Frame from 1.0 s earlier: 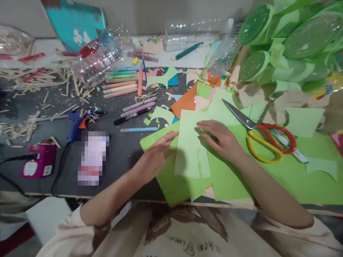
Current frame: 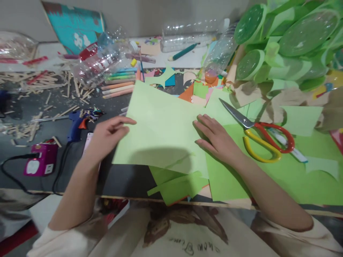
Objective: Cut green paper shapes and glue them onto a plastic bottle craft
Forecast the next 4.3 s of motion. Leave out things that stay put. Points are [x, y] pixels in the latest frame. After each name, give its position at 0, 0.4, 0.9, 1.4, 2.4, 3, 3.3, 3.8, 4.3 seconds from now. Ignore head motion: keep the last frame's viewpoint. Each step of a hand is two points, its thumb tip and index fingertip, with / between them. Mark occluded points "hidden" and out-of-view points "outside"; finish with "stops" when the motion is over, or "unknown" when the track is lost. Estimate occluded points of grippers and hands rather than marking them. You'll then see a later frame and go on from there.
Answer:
large light green paper sheet: [161, 130] [116, 101] [120, 56] [203, 133] [191, 127] [185, 133] [183, 130] stops
left hand: [130, 130]/[136, 127] [76, 118]/[73, 108] [86, 109]/[82, 94] [157, 133]/[161, 125] [167, 160]/[173, 145] [151, 160]/[160, 157] [153, 146]/[158, 146] [170, 159]/[175, 140] [170, 159]/[171, 140]
right hand: [196, 141]/[191, 122] [198, 138]/[193, 123] [217, 123]/[217, 105] [240, 152]/[225, 148] [196, 161]/[191, 147] [213, 160]/[210, 159] [203, 163]/[196, 161] [188, 152]/[181, 142] [189, 150]/[183, 143]

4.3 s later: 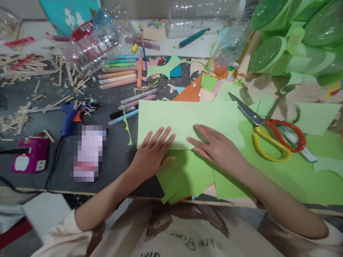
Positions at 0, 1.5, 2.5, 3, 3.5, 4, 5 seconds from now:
left hand: [173, 157]/[174, 136] [169, 143]/[172, 126] [171, 141]/[173, 125] [172, 142]/[173, 125] [171, 142]/[173, 125] [174, 157]/[182, 147] [145, 158]/[150, 148]
right hand: [193, 147]/[187, 139] [195, 138]/[189, 132] [195, 139]/[189, 132] [180, 157]/[175, 150] [231, 165]/[226, 151] [198, 161]/[192, 151] [251, 150]/[246, 141]

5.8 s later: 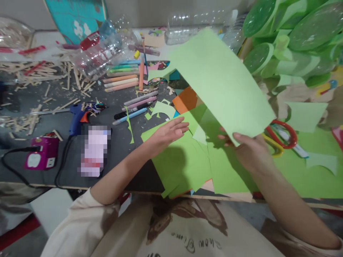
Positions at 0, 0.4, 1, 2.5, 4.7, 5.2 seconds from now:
large light green paper sheet: [222, 86] [181, 103] [206, 104] [179, 89] [143, 82] [150, 82]
red and yellow handled scissors: [271, 134] [271, 134] [271, 134] [271, 134] [232, 164] [221, 160]
left hand: [185, 132]/[188, 121] [172, 116]/[168, 105] [189, 138]/[177, 108] [161, 113]/[161, 115] [160, 115]/[155, 103] [164, 118]/[161, 109]
right hand: [229, 133]/[231, 132] [219, 141]/[200, 138] [212, 119]/[206, 123] [228, 109]/[222, 105] [228, 171]/[222, 168] [219, 167]/[211, 166]

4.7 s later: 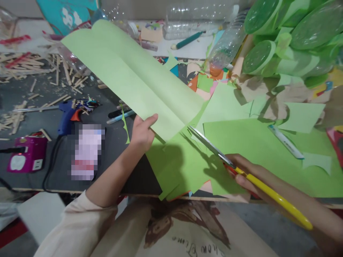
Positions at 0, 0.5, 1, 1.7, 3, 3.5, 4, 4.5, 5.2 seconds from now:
large light green paper sheet: [139, 79] [147, 78] [149, 75] [145, 74] [163, 78] [164, 76] [177, 86] [176, 84] [177, 90]
red and yellow handled scissors: [233, 166] [222, 162] [220, 161] [216, 160] [216, 164] [213, 162] [225, 169] [217, 163] [213, 164]
left hand: [158, 114]/[153, 101] [162, 117]/[158, 108] [165, 117]/[161, 107] [163, 116]/[159, 101] [163, 117]/[164, 117] [161, 117]/[164, 115] [159, 119]/[164, 112] [163, 120]/[170, 117] [159, 118]/[164, 111]
right hand: [229, 173]/[222, 169] [220, 169]/[210, 167] [217, 166]/[208, 167] [212, 165]/[207, 165] [218, 175]/[204, 168] [214, 173]/[202, 164] [231, 181]/[211, 169] [221, 176]/[204, 169] [215, 175]/[203, 166]

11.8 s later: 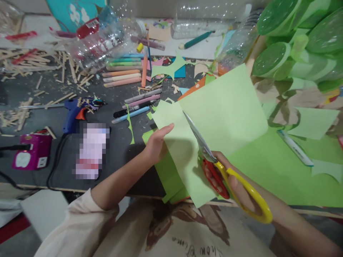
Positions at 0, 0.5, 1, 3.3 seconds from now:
large light green paper sheet: [209, 128] [209, 130] [211, 130] [226, 128]
red and yellow handled scissors: [216, 163] [215, 162] [214, 162] [291, 143]
left hand: [176, 123]/[179, 131] [175, 123]/[177, 130] [171, 116]/[169, 117] [173, 122]/[176, 117]

